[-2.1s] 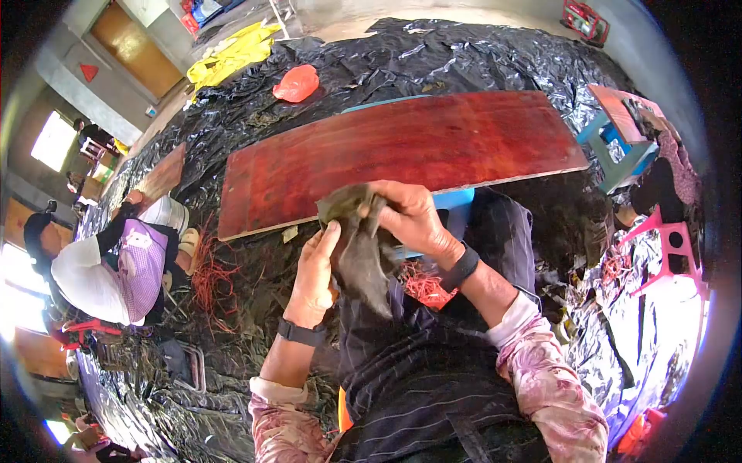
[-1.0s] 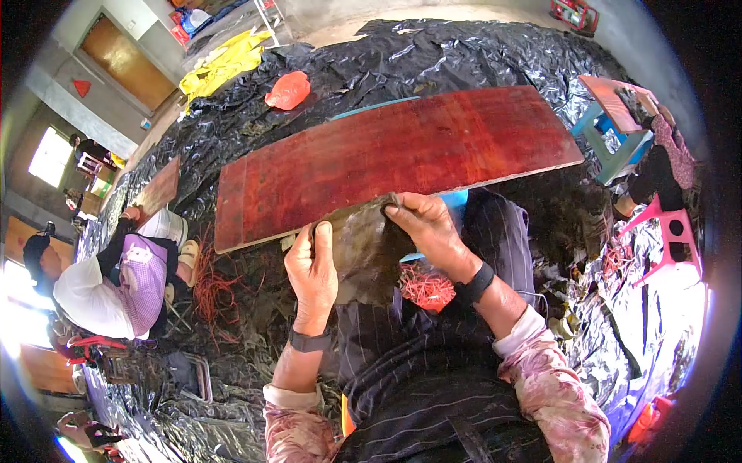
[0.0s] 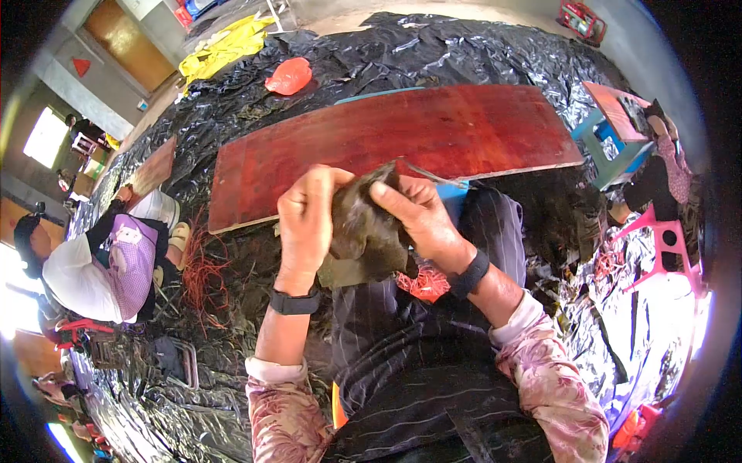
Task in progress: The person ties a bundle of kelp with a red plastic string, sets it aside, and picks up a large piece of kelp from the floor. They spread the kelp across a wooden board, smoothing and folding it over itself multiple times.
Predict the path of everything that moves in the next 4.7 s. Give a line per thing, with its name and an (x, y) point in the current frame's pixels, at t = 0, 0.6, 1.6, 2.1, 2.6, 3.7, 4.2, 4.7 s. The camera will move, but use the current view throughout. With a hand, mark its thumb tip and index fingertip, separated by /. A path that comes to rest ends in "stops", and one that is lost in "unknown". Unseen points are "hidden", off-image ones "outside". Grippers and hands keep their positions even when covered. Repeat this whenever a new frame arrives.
large olive-brown kelp sheet: (364, 231) (357, 207) (358, 128) (377, 173) (389, 122) (440, 134) (404, 147) (421, 126)
left hand: (329, 171)/(346, 180) (347, 247)/(339, 214) (322, 282)/(313, 267) (261, 291)/(265, 293) (220, 164)/(209, 135) (410, 141)/(407, 141) (326, 121)/(329, 109) (338, 111)/(337, 108)
right hand: (378, 186)/(362, 195) (385, 152)/(375, 157) outside (480, 29)/(461, 23) (544, 91)/(528, 92) (481, 100)/(475, 92) (464, 117)/(461, 112) (474, 101)/(477, 98)

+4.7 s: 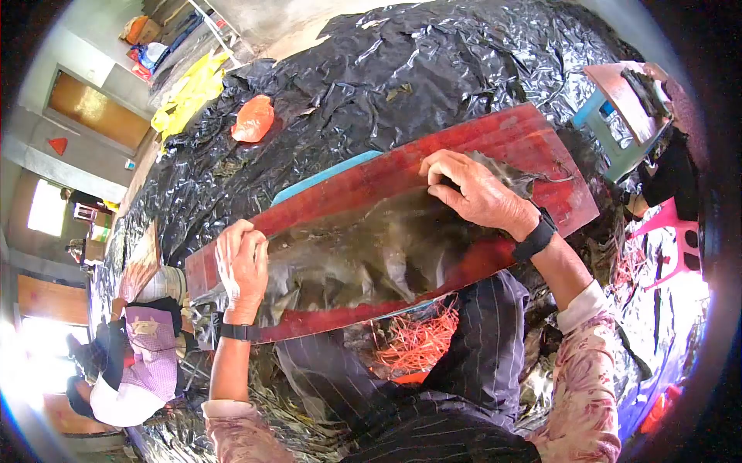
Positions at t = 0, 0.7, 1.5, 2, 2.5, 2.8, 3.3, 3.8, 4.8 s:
large olive-brown kelp sheet: (359, 251) (377, 241) (362, 237) (356, 235) (364, 241) (362, 251) (304, 277) (286, 284) (259, 281)
left hand: (263, 242)/(260, 240) (303, 211)/(303, 205) (311, 213)/(307, 201) (302, 216)/(300, 189) (338, 257)/(336, 223) (314, 277)/(297, 238) (241, 333)/(241, 320) (196, 323)/(191, 302) (181, 340)/(180, 330)
right hand: (433, 191)/(437, 185) (461, 166)/(451, 139) (399, 295)/(373, 261) (393, 305)/(370, 274) (400, 308)/(377, 269) (426, 311)/(404, 265) (432, 310)/(426, 257) (259, 256)/(242, 244) (237, 227)/(242, 222)

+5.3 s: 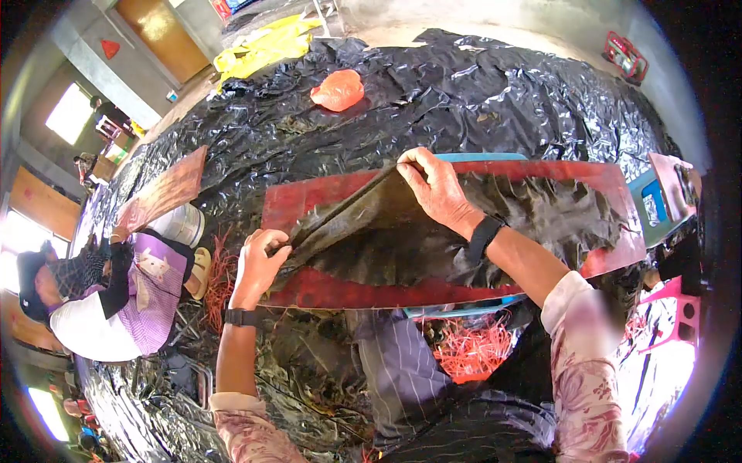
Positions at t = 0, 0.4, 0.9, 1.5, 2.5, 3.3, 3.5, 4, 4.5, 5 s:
large olive-brown kelp sheet: (400, 231) (392, 235) (393, 242) (395, 242) (391, 252) (400, 257) (400, 257) (403, 257) (395, 248) (406, 235)
left hand: (286, 249)/(282, 241) (262, 207)/(259, 205) (264, 234)/(261, 231) (250, 227)/(249, 221) (270, 323)/(268, 308) (253, 326)/(261, 317) (239, 320)/(243, 308) (290, 346)/(284, 329) (201, 285)/(202, 277) (306, 267)/(301, 236)
right hand: (402, 167)/(406, 164) (394, 203)/(387, 166) (392, 246)/(378, 232) (393, 246)/(378, 232) (384, 226)/(374, 216) (365, 215)/(363, 216) (367, 226)/(366, 220) (372, 226)/(369, 222) (370, 217)/(366, 210) (375, 239)/(362, 201)

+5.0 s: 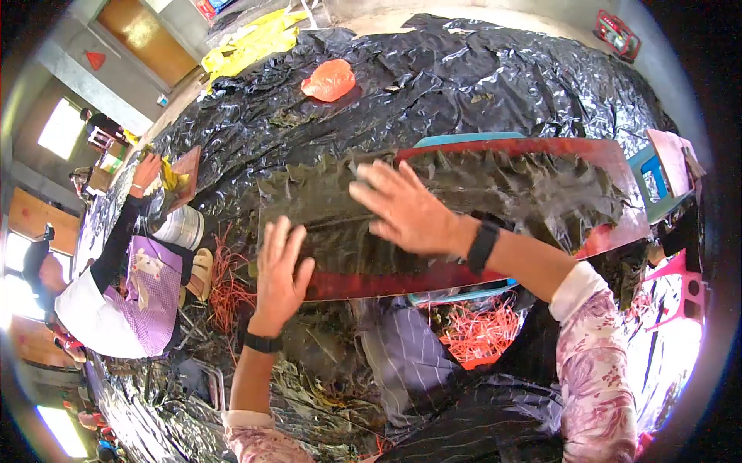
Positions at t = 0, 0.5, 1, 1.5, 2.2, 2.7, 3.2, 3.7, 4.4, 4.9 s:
large olive-brown kelp sheet: (406, 220) (482, 203) (534, 202) (564, 206) (583, 206) (582, 198) (593, 200) (584, 204) (598, 199) (587, 204)
left hand: (306, 259)/(299, 228) (315, 289)/(306, 260) (433, 257)/(427, 221) (460, 269)/(460, 231) (487, 277)/(490, 239) (493, 280)/(497, 240) (618, 222)/(626, 182) (605, 196)/(601, 195) (627, 217)/(620, 211) (614, 220)/(609, 216)
right hand: (375, 226)/(358, 187) (457, 303)/(444, 258) (585, 217)/(591, 186) (625, 216)/(623, 198) (652, 204)/(650, 207) (639, 185)/(639, 182) (645, 191)/(642, 185) (630, 207)/(625, 209) (634, 217)/(625, 222) (635, 213)/(626, 221)

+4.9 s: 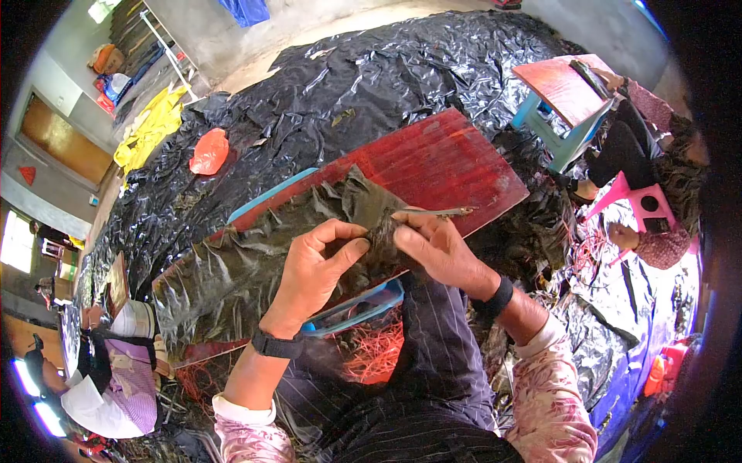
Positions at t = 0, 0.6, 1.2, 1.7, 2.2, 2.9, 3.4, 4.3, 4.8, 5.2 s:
large olive-brown kelp sheet: (290, 255) (298, 251) (331, 227) (336, 223) (331, 226) (330, 229) (333, 225) (340, 223) (358, 221) (343, 223)
left hand: (366, 244)/(367, 238) (371, 240)/(367, 221) (355, 279)/(359, 247) unknown
right hand: (395, 223)/(394, 234) (422, 205)/(409, 212) (486, 143)/(484, 144) (492, 138)/(498, 148) (414, 171)/(404, 147) (470, 233)/(473, 191) (456, 230)/(454, 212) (490, 203)/(500, 198) (446, 211)/(440, 193) (428, 234)/(425, 198)

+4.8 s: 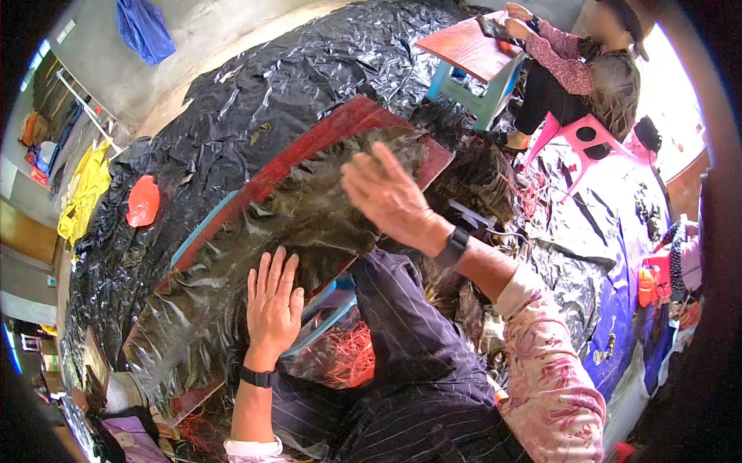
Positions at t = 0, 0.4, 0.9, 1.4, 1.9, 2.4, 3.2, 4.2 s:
large olive-brown kelp sheet: (284, 231) (272, 237) (259, 255) (221, 320) (217, 307) (203, 328) (200, 326) (185, 349)
left hand: (299, 288)/(294, 257) (298, 291)/(293, 258) (296, 297)/(283, 262) (269, 356)/(254, 332) (228, 359)/(213, 337) (225, 371)/(208, 351) (163, 406)/(163, 387) (78, 380)/(76, 371)
right hand: (368, 197)/(357, 180) (358, 224)/(345, 190) (328, 398)/(305, 392) (333, 416)/(313, 414) (270, 317)/(247, 285) (273, 305)/(244, 265) (273, 304)/(244, 280) (245, 313)/(226, 275)

